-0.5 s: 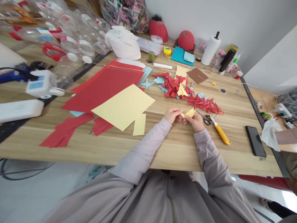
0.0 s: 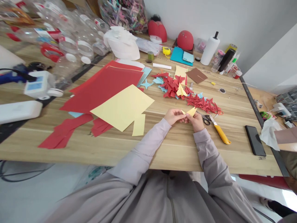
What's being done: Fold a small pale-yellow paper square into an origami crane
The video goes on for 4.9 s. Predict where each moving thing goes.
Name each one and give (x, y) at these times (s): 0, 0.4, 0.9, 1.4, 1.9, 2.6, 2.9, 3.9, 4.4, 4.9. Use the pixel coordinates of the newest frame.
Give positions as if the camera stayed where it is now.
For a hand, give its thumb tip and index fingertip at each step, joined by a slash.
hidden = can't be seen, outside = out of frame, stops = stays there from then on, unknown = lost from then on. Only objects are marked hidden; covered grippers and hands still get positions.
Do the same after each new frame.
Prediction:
pale-yellow folded origami paper: (192, 112) (191, 112) (190, 112) (189, 112) (189, 112) (187, 109) (184, 111) (183, 110) (185, 110) (184, 113)
left hand: (188, 116)/(185, 117) (188, 117)/(184, 118) (188, 117)/(184, 118) (187, 116)/(184, 117) (186, 115)/(184, 117) (185, 112)/(182, 114) (186, 114)/(183, 113) (183, 109)/(182, 110) (183, 111)/(182, 108) (185, 114)/(180, 112)

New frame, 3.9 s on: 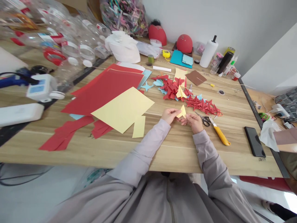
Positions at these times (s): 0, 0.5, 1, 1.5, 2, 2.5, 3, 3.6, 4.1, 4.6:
pale-yellow folded origami paper: (182, 112) (184, 112) (184, 114) (184, 115) (182, 113) (179, 110) (179, 113) (187, 114) (189, 113) (189, 113)
left hand: (183, 111)/(182, 112) (183, 113)/(182, 110) (184, 116)/(179, 113) (184, 116)/(181, 112) (184, 116)/(181, 110) (180, 111)/(175, 105) (182, 114)/(179, 107) (186, 118)/(182, 110) (184, 114)/(181, 112) (184, 114)/(180, 113)
right hand: (186, 115)/(184, 117) (188, 113)/(186, 116) (187, 113)/(185, 116) (185, 115)/(186, 120) (185, 115)/(182, 118) (183, 117)/(181, 121) (188, 113)/(186, 114) (189, 113)/(188, 113) (192, 111)/(191, 112) (191, 112)/(191, 112)

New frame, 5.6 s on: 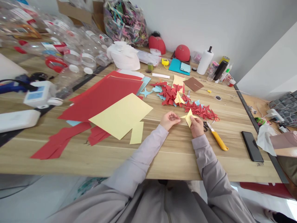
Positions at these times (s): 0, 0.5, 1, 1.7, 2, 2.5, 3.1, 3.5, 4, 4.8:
pale-yellow folded origami paper: (189, 118) (183, 120) (182, 121) (185, 118) (183, 117) (178, 112) stops
black-handled scissors: (205, 126) (205, 126) (205, 126) (205, 126) (199, 124) (197, 125) (185, 129) (187, 127) (185, 121) (179, 126)
left hand: (182, 121)/(176, 117) (184, 120)/(181, 120) (184, 123)/(181, 117) (184, 122)/(185, 119) (183, 121)/(183, 118) (178, 117)/(177, 114) (177, 114)/(177, 112) stops
right hand: (191, 116)/(191, 117) (185, 119)/(184, 120) (184, 121)/(184, 121) (197, 121)/(199, 119) (205, 128)/(204, 124) (200, 129)/(199, 125) (191, 136)/(189, 132) (191, 133)/(192, 130) (192, 130)/(188, 124) (184, 133)/(180, 131)

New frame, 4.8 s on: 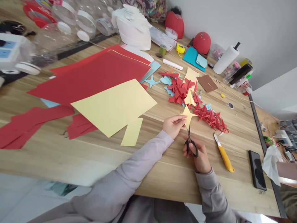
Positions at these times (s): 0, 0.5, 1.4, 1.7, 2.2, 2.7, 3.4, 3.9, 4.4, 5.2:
black-handled scissors: (190, 142) (189, 142) (189, 143) (189, 142) (189, 142) (188, 142) (188, 142) (188, 142) (188, 143) (208, 139)
right hand: (189, 144)/(184, 139) (187, 144)/(183, 139) (189, 144)/(183, 139) (188, 144)/(183, 139) (188, 144)/(184, 139) (188, 144)/(183, 139) (187, 144)/(183, 139) (186, 145)/(183, 139) (186, 145)/(183, 140) (209, 142)/(211, 135)

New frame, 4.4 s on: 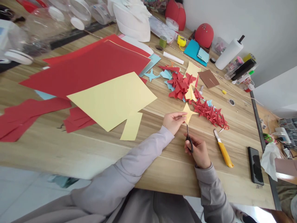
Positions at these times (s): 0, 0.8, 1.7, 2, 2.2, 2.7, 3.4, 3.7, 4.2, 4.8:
pale-yellow folded origami paper: (188, 113) (186, 110) (191, 116) (191, 117) (188, 113) (192, 118) (197, 124) stops
black-handled scissors: (188, 138) (208, 135) (215, 142) stops
left hand: (188, 117)/(188, 114) (189, 121)/(185, 109) (191, 123)/(190, 115) (190, 122)/(190, 117) (188, 118)/(187, 113) (189, 121)/(189, 116) (189, 119)/(189, 123) (194, 127)/(189, 123) (192, 134)/(194, 124) (194, 127)/(190, 125)
right hand: (186, 140)/(183, 135) (209, 138)/(212, 131) (192, 127)/(189, 129) (189, 127)/(188, 130) (187, 131)/(188, 135) (192, 127)/(192, 124) (197, 124)/(201, 118) (192, 126)/(193, 121) (194, 124)/(194, 123) (192, 125)/(190, 124)

